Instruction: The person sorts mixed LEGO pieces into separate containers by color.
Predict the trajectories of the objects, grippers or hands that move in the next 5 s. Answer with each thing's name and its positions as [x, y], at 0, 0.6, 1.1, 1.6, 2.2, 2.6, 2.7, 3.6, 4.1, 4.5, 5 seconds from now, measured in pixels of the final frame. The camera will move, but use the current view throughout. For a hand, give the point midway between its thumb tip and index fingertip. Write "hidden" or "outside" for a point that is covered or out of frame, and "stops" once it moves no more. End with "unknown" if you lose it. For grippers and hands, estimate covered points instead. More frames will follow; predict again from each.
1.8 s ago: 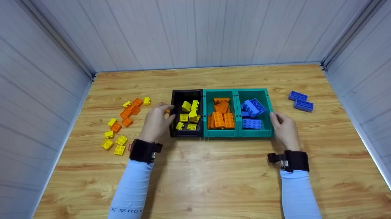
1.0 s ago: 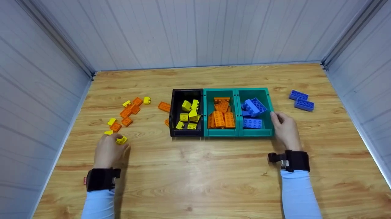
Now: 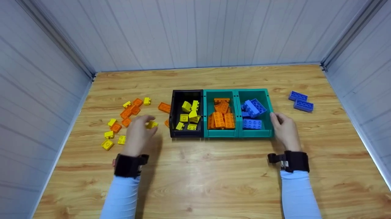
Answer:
yellow square brick: [152, 125] [184, 118] [183, 114] [183, 114] [183, 114] [183, 114] [183, 114] hidden hidden hidden hidden
yellow square brick: [122, 140] [122, 140] [124, 139] [126, 138] [143, 123] [173, 111] [179, 108] [183, 115] stops
left hand: [154, 123] [185, 118] [143, 120] [127, 137] [144, 122] [174, 110] [180, 106] [167, 107] [171, 112] stops
right hand: [269, 112] [269, 112] [269, 112] [269, 112] [269, 112] [269, 112] [269, 112] [268, 112] [290, 109] [296, 98] [298, 107]

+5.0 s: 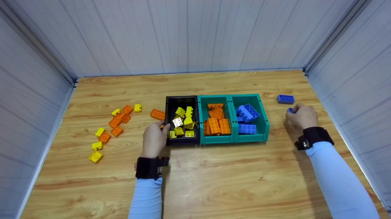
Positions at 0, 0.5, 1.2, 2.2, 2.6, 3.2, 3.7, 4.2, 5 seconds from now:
long blue brick: [291, 111] [250, 97] [256, 119] [256, 119] [256, 119] [256, 119] [256, 119] [256, 119] hidden
long blue brick: [285, 99] [285, 99] hidden [282, 106] [277, 100] [252, 112] stops
left hand: [166, 122] [167, 122] [166, 122] [166, 122] [166, 122] [166, 122] [166, 122] [167, 122] [152, 123]
right hand: [288, 111] [247, 99] [265, 91] [277, 103] [270, 101] [252, 113] [263, 106] [267, 114] [265, 118]

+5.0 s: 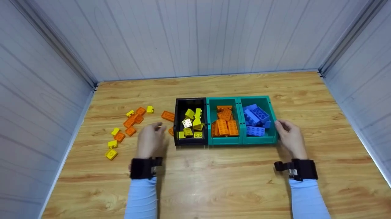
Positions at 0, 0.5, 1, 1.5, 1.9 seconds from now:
orange square brick: [130, 131] [131, 130] [135, 129] [202, 108] [220, 111]
left hand: [162, 123] [130, 129] [133, 127] [202, 108] [216, 109]

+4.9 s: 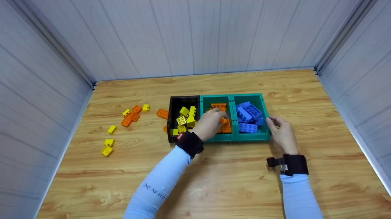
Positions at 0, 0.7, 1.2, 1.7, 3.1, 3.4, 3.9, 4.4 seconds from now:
orange square brick: [135, 117] [135, 117] [135, 117] [138, 117] [221, 109] [217, 112] stops
left hand: [223, 119] [164, 102] [132, 116] [136, 118] [220, 109] [215, 108] [177, 100] [133, 115]

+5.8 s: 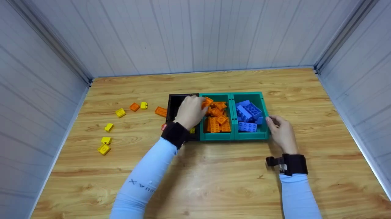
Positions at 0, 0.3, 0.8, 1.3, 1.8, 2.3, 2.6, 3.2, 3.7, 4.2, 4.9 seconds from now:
long orange brick: [207, 102] [211, 105] [209, 109] [207, 111] stops
small yellow brick: [109, 127] [109, 127] [109, 127] [109, 127] [109, 127] [109, 127] [110, 127] [112, 127] [145, 107] [181, 111] hidden
left hand: [205, 102] [210, 104] [210, 105] [210, 103] [179, 97] [146, 108] [118, 117] [112, 125] [146, 106] [180, 109] [135, 118]

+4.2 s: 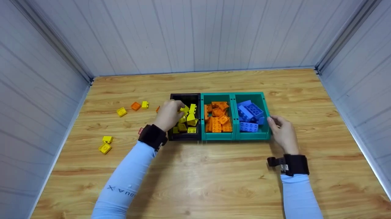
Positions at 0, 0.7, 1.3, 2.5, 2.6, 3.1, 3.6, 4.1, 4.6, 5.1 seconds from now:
yellow square brick: [108, 139] [108, 139] [108, 139] [170, 117] [177, 118] [181, 120] [184, 127] stops
yellow square brick: [105, 148] [105, 148] [105, 148] [105, 148] [105, 148] [105, 148] [105, 148] [108, 146] [110, 145] [131, 127]
left hand: [182, 109] [137, 117] [109, 135] [172, 117] [179, 117] [183, 119] [153, 118] [114, 136] [115, 143] [136, 125]

